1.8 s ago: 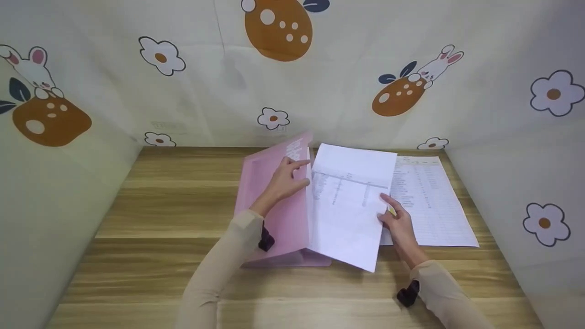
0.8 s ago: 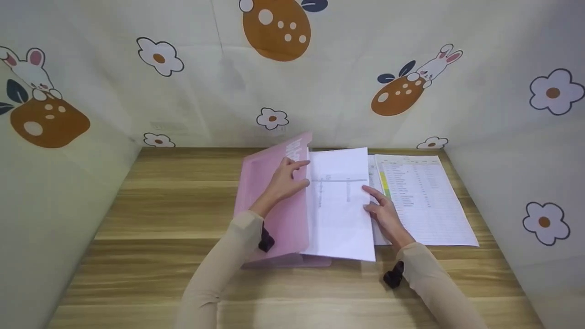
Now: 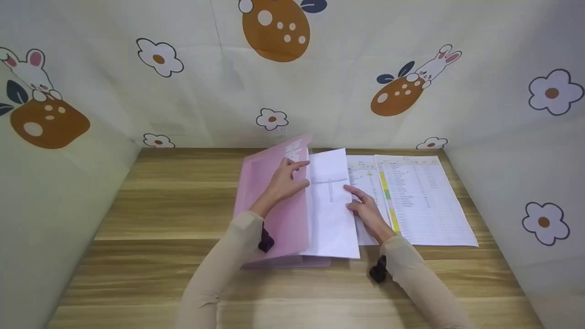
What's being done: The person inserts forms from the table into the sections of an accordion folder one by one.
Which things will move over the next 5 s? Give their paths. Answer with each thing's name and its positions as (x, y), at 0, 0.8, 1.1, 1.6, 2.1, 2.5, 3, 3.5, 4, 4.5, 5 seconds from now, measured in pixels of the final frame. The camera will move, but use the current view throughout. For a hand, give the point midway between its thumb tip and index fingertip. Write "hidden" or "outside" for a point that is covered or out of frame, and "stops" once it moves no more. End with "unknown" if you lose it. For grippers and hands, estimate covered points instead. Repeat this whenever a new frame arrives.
white printed form: (326, 203) (326, 202) (326, 204) (322, 201) (321, 201) (320, 201) (318, 202) (314, 202) (312, 202) hidden hidden
right hand: (343, 198) (346, 218) (346, 226) (337, 224) (332, 224) (331, 223) (322, 224) (317, 226) (314, 227) (317, 223) (345, 205)

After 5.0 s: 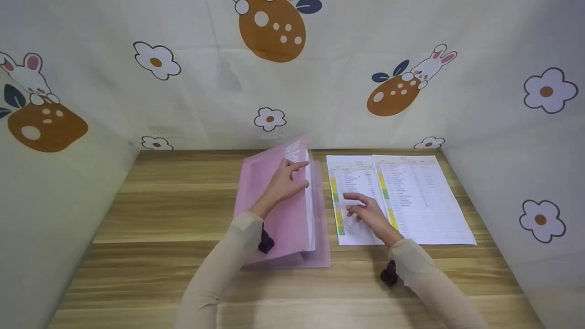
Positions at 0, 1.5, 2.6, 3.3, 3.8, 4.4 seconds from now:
right hand: (343, 204) (428, 200) (448, 211) (441, 214) (448, 209) (453, 202)

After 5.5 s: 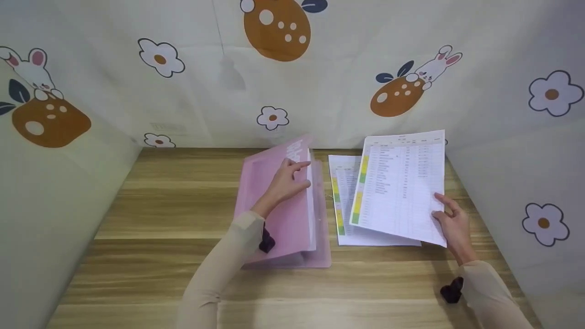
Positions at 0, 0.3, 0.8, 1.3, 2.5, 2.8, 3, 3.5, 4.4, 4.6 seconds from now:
printed form with yellow and green margin: (400, 186) (392, 186) (382, 188) (374, 191) (351, 201) (343, 205) (340, 207) (334, 206) (326, 205) (323, 205)
right hand: (431, 206) (421, 208) (409, 211) (400, 215) (375, 224) (369, 225) (367, 226) (358, 221) (336, 218) (331, 218)

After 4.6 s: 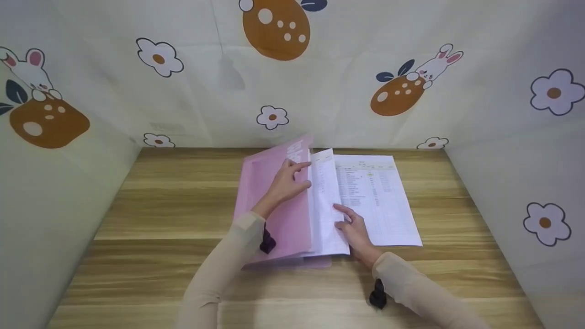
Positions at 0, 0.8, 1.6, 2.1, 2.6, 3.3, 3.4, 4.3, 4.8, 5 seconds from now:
right hand: (332, 217) (323, 223) (315, 219) (312, 218) (312, 219) (316, 219) (319, 217) (361, 196) (387, 194) (396, 195)

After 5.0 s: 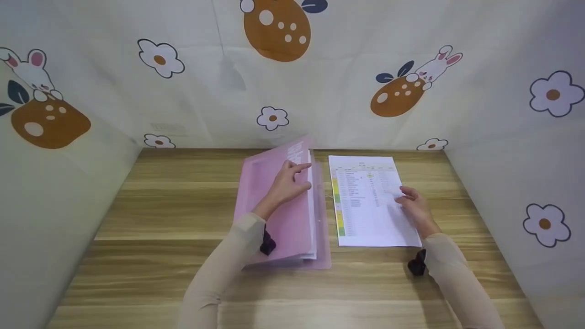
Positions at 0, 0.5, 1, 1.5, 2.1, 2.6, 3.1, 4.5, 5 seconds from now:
printed form with yellow and green margin: (371, 200) (371, 200) (371, 200) (371, 197) (369, 198) (364, 193) (376, 191) (379, 209) (371, 211)
right hand: (396, 196) (402, 200) (402, 203) (400, 204) (392, 206) (392, 197) (405, 198) (410, 219) (400, 222)

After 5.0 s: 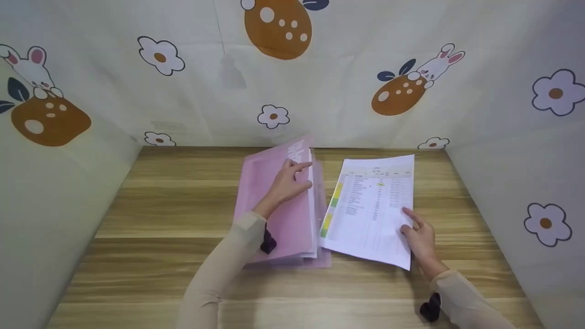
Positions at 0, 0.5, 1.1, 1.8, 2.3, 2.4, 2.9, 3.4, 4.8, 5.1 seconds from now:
printed form with yellow and green margin: (372, 209) (360, 210) (357, 207) (345, 209) (337, 209) (335, 208) (337, 206) (336, 205) (327, 206) (325, 207)
right hand: (400, 221) (384, 223) (379, 222) (366, 225) (357, 220) (356, 218) (359, 215) (356, 211) (334, 213) (330, 214)

